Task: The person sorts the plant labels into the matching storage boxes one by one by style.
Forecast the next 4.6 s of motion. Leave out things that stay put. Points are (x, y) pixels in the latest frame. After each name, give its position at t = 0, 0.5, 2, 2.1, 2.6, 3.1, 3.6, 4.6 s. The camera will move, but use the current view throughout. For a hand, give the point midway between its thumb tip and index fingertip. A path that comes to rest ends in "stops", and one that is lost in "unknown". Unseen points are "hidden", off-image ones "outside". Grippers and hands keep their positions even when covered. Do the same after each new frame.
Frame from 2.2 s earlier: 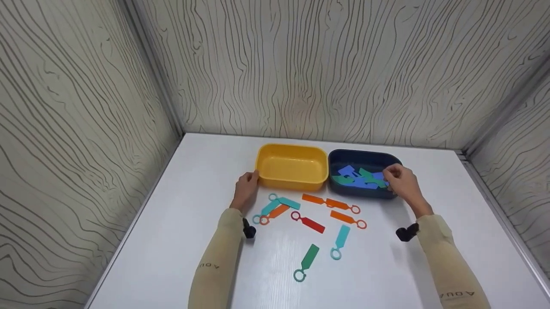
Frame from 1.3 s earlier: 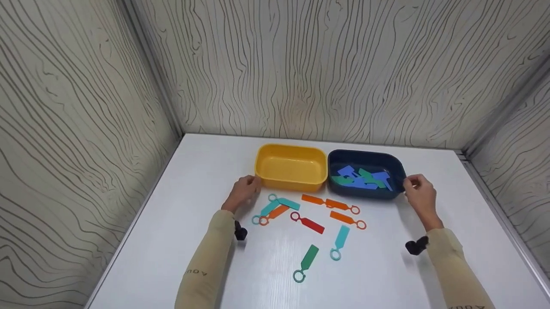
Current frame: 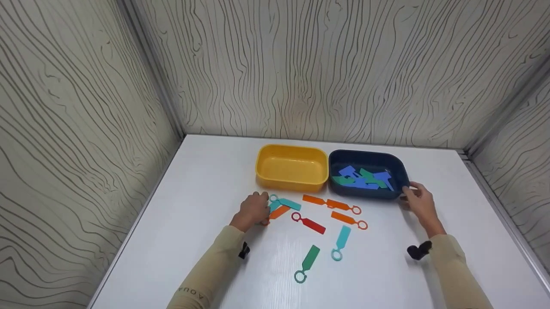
teal ring-top plant label: (273, 206) (274, 206) (270, 203) (269, 202) (270, 192) (270, 177) (276, 167) (283, 177)
left hand: (274, 213) (276, 214) (272, 214) (272, 212) (273, 203) (274, 188) (279, 176) (287, 170)

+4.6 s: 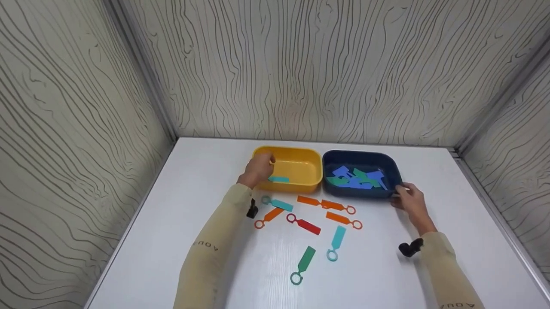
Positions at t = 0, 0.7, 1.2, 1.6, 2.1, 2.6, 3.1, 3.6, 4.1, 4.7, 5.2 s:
teal ring-top plant label: (278, 204) (278, 204) (278, 204) (284, 206) (283, 205) (280, 206) (280, 204) (281, 193) (284, 180) (293, 168) hidden
left hand: (281, 172) (290, 191) (290, 207) (288, 211) (286, 213) (282, 214) (283, 212) (283, 202) (287, 189) (296, 177) (295, 177)

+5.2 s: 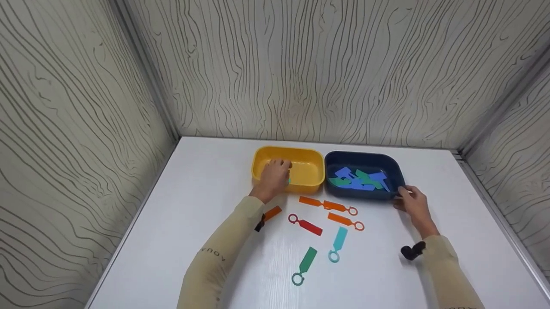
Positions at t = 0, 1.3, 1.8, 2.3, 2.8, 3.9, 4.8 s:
orange ring-top plant label: (271, 214) hidden (274, 211) (275, 213) (275, 211) (278, 186) (284, 163)
left hand: (297, 177) (287, 212) (279, 222) (277, 223) (280, 222) (283, 197) (290, 174)

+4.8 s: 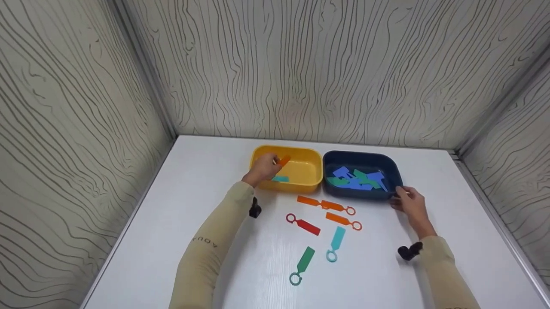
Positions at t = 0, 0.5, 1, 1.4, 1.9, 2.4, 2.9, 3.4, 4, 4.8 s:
orange ring-top plant label: (283, 162) (283, 175) stops
red ring-top plant label: (305, 225) (305, 225) (305, 225) (305, 225) (305, 225) (305, 225) (312, 229) (312, 226) (312, 227) (309, 205)
left hand: (288, 174) (286, 164) (291, 170) (301, 179) (311, 197) (318, 225) (317, 235) (315, 232) (315, 230) (311, 214)

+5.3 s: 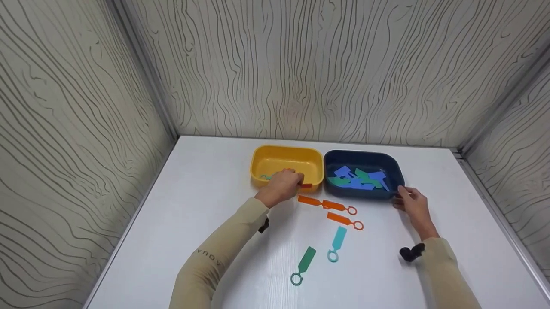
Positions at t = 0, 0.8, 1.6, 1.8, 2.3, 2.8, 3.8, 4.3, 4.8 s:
red ring-top plant label: (305, 185) (299, 174) (300, 180) stops
green ring-top plant label: (305, 263) (305, 263) (305, 263) (305, 263) (305, 263) (305, 263) (310, 254) (307, 249) (300, 224)
left hand: (307, 194) (302, 181) (304, 175) (306, 178) (313, 202) (318, 242) (310, 258) (312, 253) (304, 232)

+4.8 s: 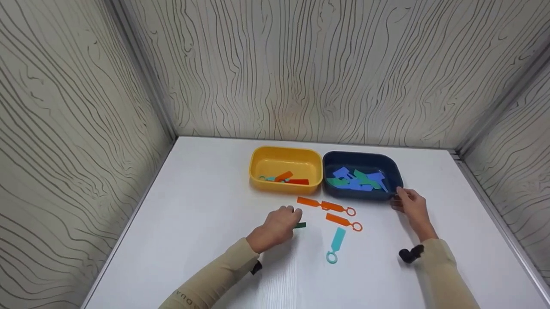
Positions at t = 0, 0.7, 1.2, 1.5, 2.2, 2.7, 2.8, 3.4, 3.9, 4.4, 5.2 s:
green ring-top plant label: (299, 225) (289, 189) (288, 172) (289, 166) hidden hidden hidden (280, 181) stops
left hand: (303, 233) (293, 194) (291, 180) (294, 176) (296, 176) (310, 187) (315, 192) (325, 211) (322, 211) (319, 212) (317, 212)

